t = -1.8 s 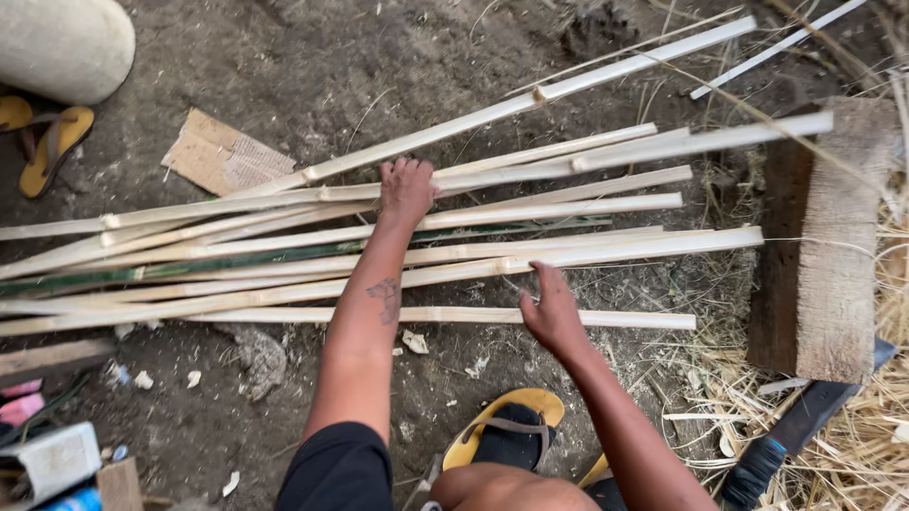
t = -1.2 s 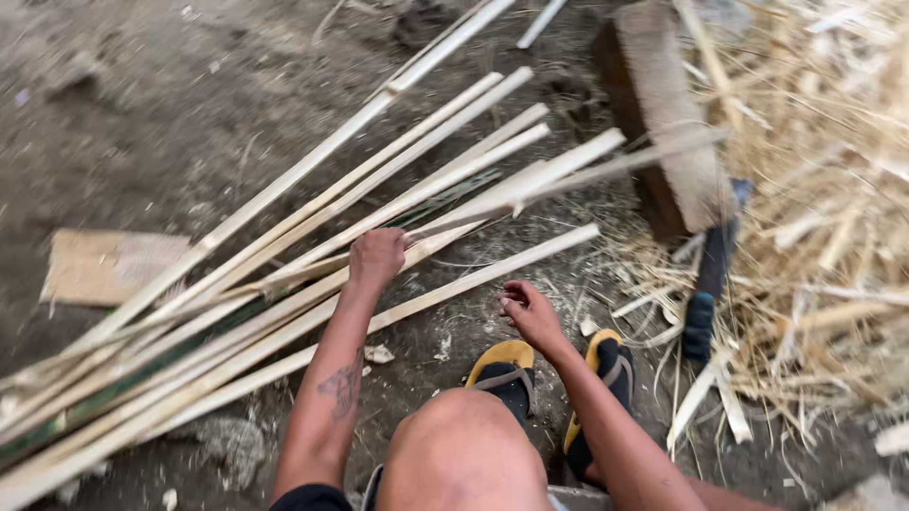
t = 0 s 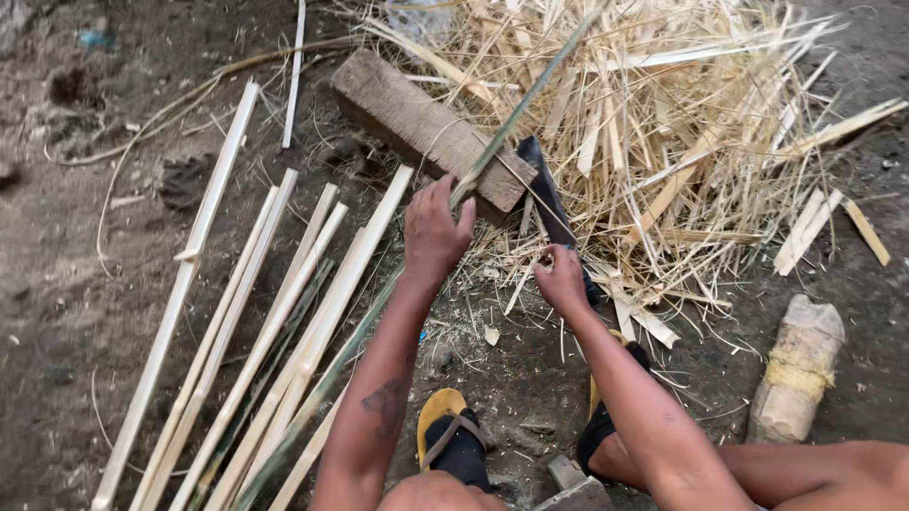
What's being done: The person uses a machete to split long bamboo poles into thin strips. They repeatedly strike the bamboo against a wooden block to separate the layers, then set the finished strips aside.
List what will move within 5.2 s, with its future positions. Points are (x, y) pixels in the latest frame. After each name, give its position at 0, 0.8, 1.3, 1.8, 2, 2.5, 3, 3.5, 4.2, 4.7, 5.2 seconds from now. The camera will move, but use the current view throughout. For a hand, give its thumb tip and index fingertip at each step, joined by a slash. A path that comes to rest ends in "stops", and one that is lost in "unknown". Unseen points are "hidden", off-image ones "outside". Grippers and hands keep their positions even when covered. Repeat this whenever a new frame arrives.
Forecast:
long bamboo slat with green back: (443, 210) (447, 216) (465, 218) (461, 217) (450, 243) (444, 246) (435, 257) (429, 242) (392, 267) (405, 268) (396, 252)
machete with dark handle: (555, 220) (522, 314) (542, 270) (536, 256) (556, 264) (529, 266) (486, 281) (436, 291) (391, 295) (393, 319) (418, 229)
left hand: (471, 204)/(448, 180) (381, 327)/(372, 319) (404, 329)/(399, 350) (429, 279)/(423, 299) (414, 343)/(383, 332) (404, 341)/(391, 343) (368, 404)/(352, 408) (368, 395)/(352, 396) (323, 453)/(312, 453) (324, 459)/(310, 461) (325, 433)/(304, 431)
right hand: (538, 267)/(553, 248) (497, 349)/(505, 350) (523, 295)/(526, 301) (511, 294)/(516, 300) (519, 302)/(523, 306) (508, 306)/(514, 309) (492, 341)/(507, 321) (473, 355)/(484, 340) (435, 343)/(454, 332) (437, 354)/(454, 340) (451, 286)/(472, 268)

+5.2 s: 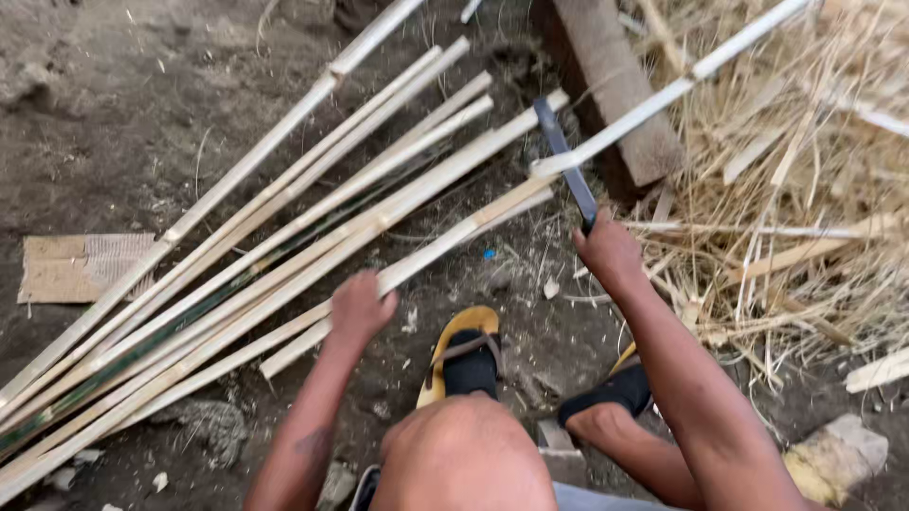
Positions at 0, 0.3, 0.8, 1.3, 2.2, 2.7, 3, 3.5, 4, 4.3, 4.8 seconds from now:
long bamboo slat with green back: (540, 180) (528, 199) (536, 199) (537, 198) (508, 225) (502, 231) (499, 236) (501, 230) (502, 230) (506, 239) (487, 243)
machete with dark handle: (571, 172) (521, 211) (501, 224) (522, 235) (572, 211) (556, 225) (580, 204) (554, 232) (566, 211) (472, 291) (475, 278)
left hand: (393, 297)/(376, 285) (455, 254)/(443, 249) (475, 257)/(460, 255) (400, 285)/(392, 286) (382, 305)/(369, 307) (368, 310)/(355, 311) (351, 319)/(334, 318) (413, 277)/(407, 279) (390, 294)/(379, 299) (417, 296)/(406, 299) (390, 304)/(374, 303)
right hand: (571, 237)/(597, 232) (538, 256)/(560, 240) (524, 278)/(542, 271) (543, 282)/(554, 275) (573, 255)/(596, 250) (567, 272)/(589, 264) (591, 258)/(618, 251) (597, 281)/(615, 262) (608, 268)/(616, 252) (558, 313)/(542, 295) (564, 303)/(550, 289)

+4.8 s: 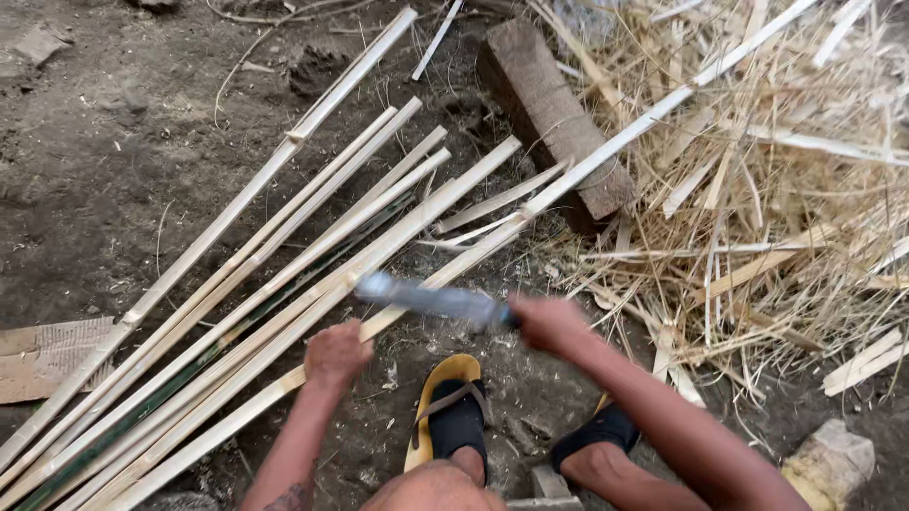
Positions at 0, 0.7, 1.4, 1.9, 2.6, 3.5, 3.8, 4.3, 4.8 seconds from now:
long bamboo slat with green back: (454, 267) (447, 269) (440, 262) (461, 268) (443, 282) (412, 276) (401, 272) (388, 287) (383, 300)
machete with dark handle: (447, 304) (492, 251) (559, 214) (483, 280) (545, 232) (581, 204) (566, 201) (537, 219) (580, 217)
bunch of thin peeled bamboo offcuts: hidden hidden hidden hidden hidden hidden hidden (587, 173) (557, 199)
left hand: (366, 341)/(349, 343) (442, 292)/(436, 286) (352, 334)/(339, 335) (431, 291)/(421, 297) (376, 336)/(366, 336) (309, 339)/(297, 340) (398, 283)/(386, 270) (378, 307)/(362, 305) (353, 325)/(336, 318)
right hand: (536, 316)/(521, 304) (539, 311)/(539, 294) (588, 282)/(597, 266) (541, 318)/(544, 312) (585, 293)/(589, 279) (602, 258)/(615, 251) (576, 270)/(592, 252) (566, 287)/(574, 270) (605, 282)/(616, 266)

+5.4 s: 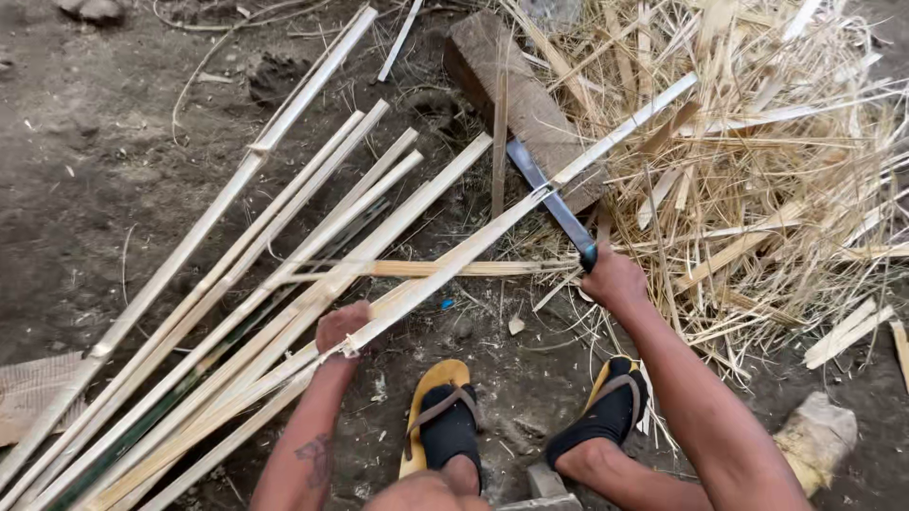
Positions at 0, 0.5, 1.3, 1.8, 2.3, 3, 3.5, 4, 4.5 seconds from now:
long bamboo slat with green back: (358, 319) (357, 326) (347, 327) (411, 286) (420, 291) (397, 301) (387, 306) (401, 278) (401, 278)
machete with dark handle: (560, 212) (545, 213) (581, 187) (593, 202) (604, 187) (578, 203) (588, 218) (629, 204) (639, 245)
bunch of thin peeled bamboo offcuts: (483, 236) (466, 247) (452, 247) (466, 235) (474, 241) (440, 266) (431, 258) (450, 215) (469, 122)
left hand: (374, 320)/(368, 321) (372, 325)/(364, 331) (346, 339)/(338, 343) (448, 279)/(437, 273) (425, 303)/(420, 303) (413, 303)/(401, 281) (409, 295)/(395, 277) (407, 271)/(415, 232) (415, 173)/(412, 179)
right hand: (589, 276)/(601, 262) (579, 289)/(583, 273) (603, 259)/(616, 244) (649, 258)/(652, 243) (626, 255)/(630, 255) (617, 273)/(613, 251) (646, 265)/(647, 259) (645, 267)/(652, 260) (612, 258)/(622, 258)

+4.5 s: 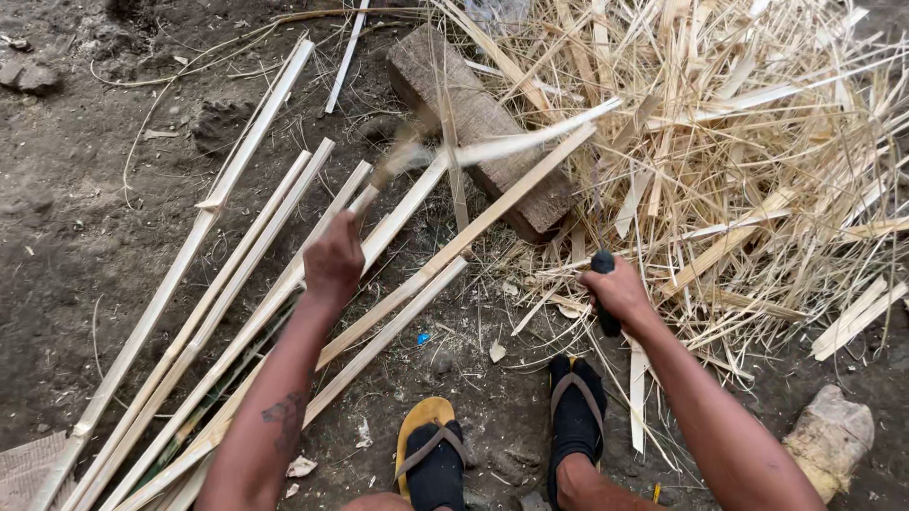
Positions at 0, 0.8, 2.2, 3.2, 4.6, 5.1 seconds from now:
long bamboo slat with green back: (355, 331) (355, 331) (355, 331) (355, 331) (347, 254) (445, 249)
machete with dark handle: (604, 263) (560, 253) (579, 233) (620, 264) (575, 246) (530, 231)
bunch of thin peeled bamboo offcuts: (405, 159) (446, 140) (563, 189) (728, 130) (686, 133) (686, 133)
left hand: (354, 221)/(354, 226) (470, 174)/(462, 172) (527, 214)/(514, 231) (650, 152)/(736, 118) (289, 314)/(279, 304) (455, 266)/(427, 217)
right hand: (576, 280)/(589, 276) (550, 299)/(550, 286) (578, 285)/(583, 287) (611, 295)/(619, 298) (559, 291)/(570, 296) (545, 294)/(560, 276)

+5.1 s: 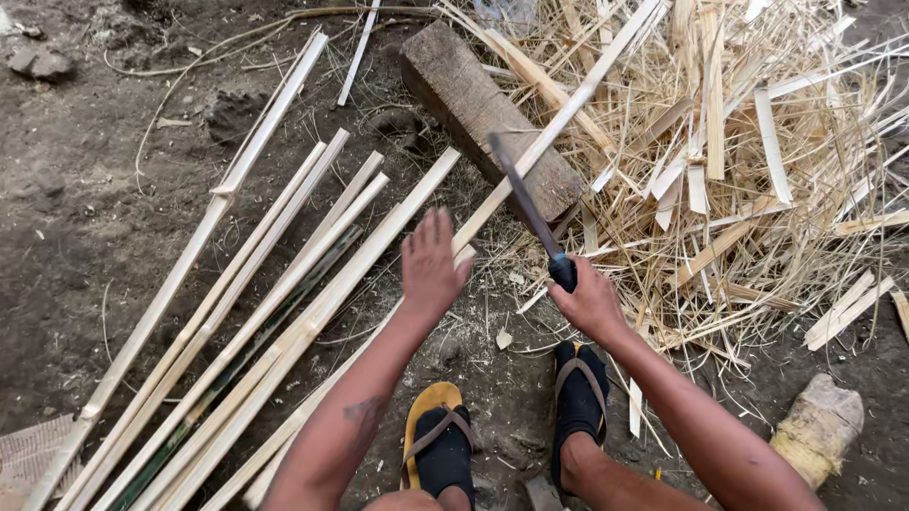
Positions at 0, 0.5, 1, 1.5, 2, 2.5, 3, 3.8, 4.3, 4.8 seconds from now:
long bamboo slat with green back: (462, 241) (484, 215) (486, 206) (487, 208) (440, 216) (422, 239) (433, 232) (464, 209) (460, 205) (442, 210)
machete with dark handle: (540, 227) (551, 208) (477, 252) (453, 286) (500, 193) (549, 149) (560, 142) (526, 179) (436, 261) (480, 215)
left hand: (466, 260)/(441, 211) (463, 278)/(462, 291) (442, 298)/(440, 310) (421, 296)/(420, 305) (371, 313)/(354, 325) (326, 350)/(311, 358) (328, 343)/(313, 357) (373, 305)/(362, 324) (362, 306)/(357, 323) (357, 320)/(345, 331)
right hand: (554, 289)/(568, 272) (578, 267)/(600, 249) (514, 311)/(542, 298) (502, 302)/(527, 287) (511, 250)/(537, 252) (568, 197)/(588, 197) (579, 187)/(600, 192) (537, 225)/(563, 229) (468, 306)/(493, 293) (500, 254)/(525, 253)

